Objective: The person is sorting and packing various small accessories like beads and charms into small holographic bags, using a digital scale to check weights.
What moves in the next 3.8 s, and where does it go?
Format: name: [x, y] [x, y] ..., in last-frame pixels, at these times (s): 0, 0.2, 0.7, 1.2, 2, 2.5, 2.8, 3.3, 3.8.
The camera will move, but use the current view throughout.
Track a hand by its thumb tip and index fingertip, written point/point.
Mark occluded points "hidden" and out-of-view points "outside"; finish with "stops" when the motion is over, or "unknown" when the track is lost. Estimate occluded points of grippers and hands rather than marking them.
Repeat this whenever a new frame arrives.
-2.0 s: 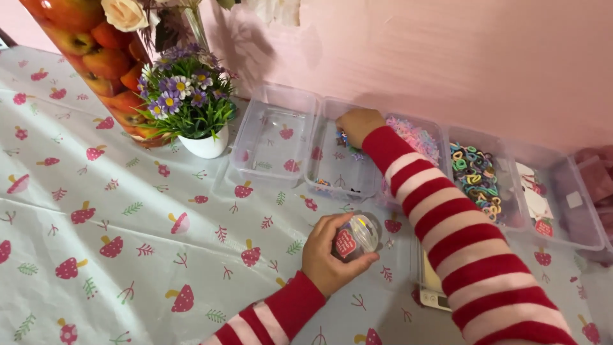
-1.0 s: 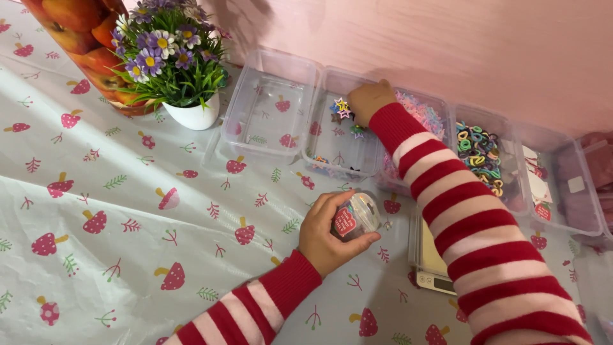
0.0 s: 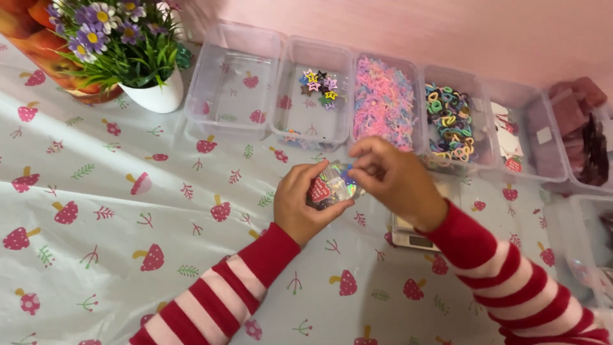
blue star hair clips: [349, 175] [335, 190] [326, 193] [318, 195] stops
right hand: [355, 175]/[352, 154] [341, 183]/[340, 172] [349, 189]/[345, 157] [353, 104]/[346, 99] [328, 70]/[326, 64] [329, 82]/[329, 90] [327, 87]/[328, 88] [339, 77]/[334, 89] [332, 90]/[330, 88]

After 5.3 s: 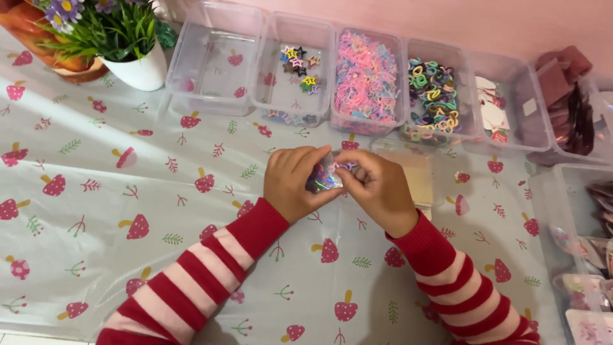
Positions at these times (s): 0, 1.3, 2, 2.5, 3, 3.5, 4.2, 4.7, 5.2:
holographic pouch with red label: [327, 175] [328, 170] [325, 168] [325, 167] [318, 174] [361, 209] [498, 271] outside hidden
pink and purple star hair clips: [341, 168] [328, 166] [320, 168] [314, 169] hidden hidden hidden outside hidden
left hand: [343, 188]/[329, 148] [345, 184]/[324, 143] [342, 181]/[322, 140] [340, 180]/[320, 138] [334, 188]/[313, 152] [378, 215]/[374, 206] [521, 280]/[517, 269] [496, 273]/[502, 258] [478, 261]/[482, 256]
right hand: [340, 169]/[336, 159] [350, 159]/[353, 146] [349, 174]/[347, 148] [342, 181]/[336, 139] [330, 173]/[330, 160] [399, 218]/[396, 214] [544, 285]/[554, 293] outside outside

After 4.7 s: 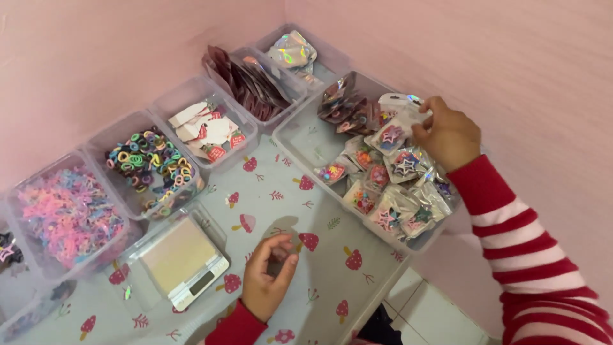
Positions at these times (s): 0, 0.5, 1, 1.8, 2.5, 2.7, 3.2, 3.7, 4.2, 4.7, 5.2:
holographic pouch with red label: [393, 135] hidden hidden [379, 137] stops
holographic pouch: hidden hidden [295, 43] [226, 157] [152, 308] [156, 313] [160, 314] [156, 303] [140, 194] [154, 181] [150, 185]
right hand: [415, 128]/[422, 111] [319, 69]/[320, 64] [304, 57]/[298, 58] [249, 153]/[238, 145] [170, 290]/[166, 276] [180, 292]/[180, 285] [180, 302]/[168, 297] [168, 306]/[154, 298] [210, 153]/[226, 141] [214, 155]/[224, 145] [223, 150]/[228, 140]

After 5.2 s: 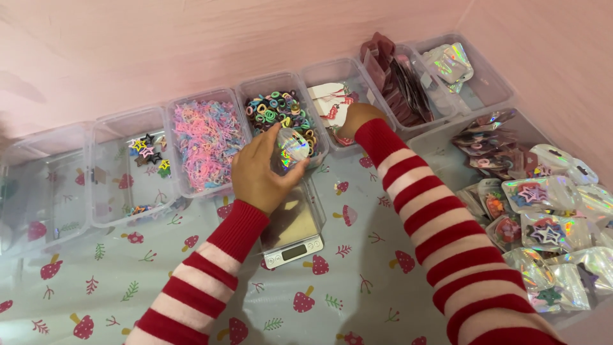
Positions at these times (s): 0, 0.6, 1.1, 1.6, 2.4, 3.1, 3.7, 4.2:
holographic pouch: [290, 149] [295, 154] [279, 194] [253, 221] [256, 226] [257, 228] [254, 227] [254, 223]
small red and white label card: hidden [332, 105] [277, 185] [245, 236] [252, 225] [255, 228] [251, 225] [245, 227]
left hand: [305, 161]/[278, 124] [308, 166]/[285, 130] [298, 196]/[268, 163] [272, 227]/[239, 195] [276, 229]/[242, 202] [279, 234]/[250, 208] [274, 233]/[240, 207] [273, 231]/[237, 205]
right hand: [345, 139]/[351, 130] [332, 106]/[321, 96] [282, 183]/[285, 177] [257, 225]/[250, 227] [263, 222]/[259, 225] [268, 224]/[260, 223] [263, 239]/[251, 232] [263, 244]/[245, 219]

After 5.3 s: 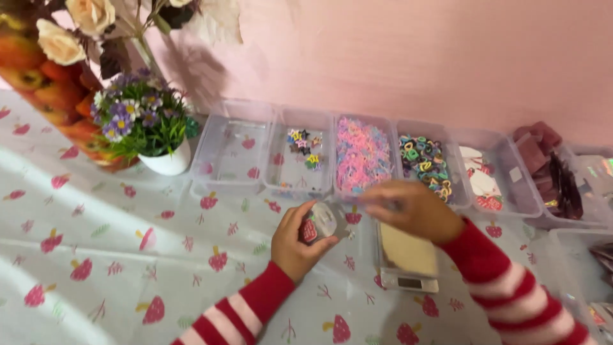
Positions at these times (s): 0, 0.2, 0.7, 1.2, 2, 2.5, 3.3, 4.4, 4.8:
pink and peach star hair clips: hidden hidden hidden hidden hidden hidden [306, 157] [332, 215] [330, 228]
right hand: [366, 208]/[360, 200] [324, 141]/[321, 142] [320, 137]/[321, 145] [317, 147]/[320, 146] [317, 136]/[300, 138] [311, 151]/[305, 147] [313, 159]/[309, 152] [337, 214]/[330, 210] [341, 222]/[334, 211]

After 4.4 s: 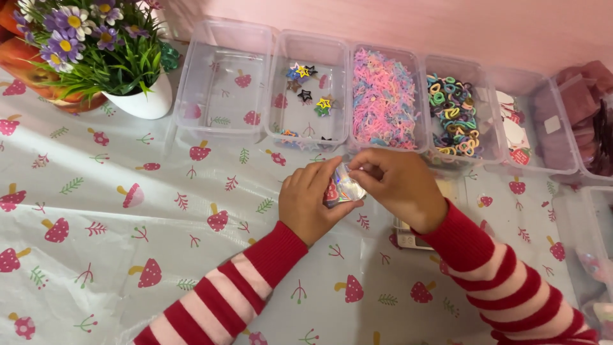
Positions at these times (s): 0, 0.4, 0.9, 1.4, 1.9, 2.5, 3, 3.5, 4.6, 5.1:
pink and peach star hair clips: [350, 173] [346, 187] [348, 183] [341, 186] [336, 187] hidden hidden hidden hidden hidden
black star hair clip: [305, 95] [305, 95] [305, 95] [305, 95] [305, 95] [305, 95] [305, 95] [305, 95] [293, 109] [352, 173]
right hand: [356, 172]/[348, 168] [359, 181]/[351, 168] [365, 183]/[358, 151] [359, 185]/[352, 139] [358, 184]/[358, 134] [329, 98]/[321, 97] [304, 104]/[302, 99] [294, 112]/[290, 98] [306, 118]/[302, 107] [364, 175]/[357, 159]

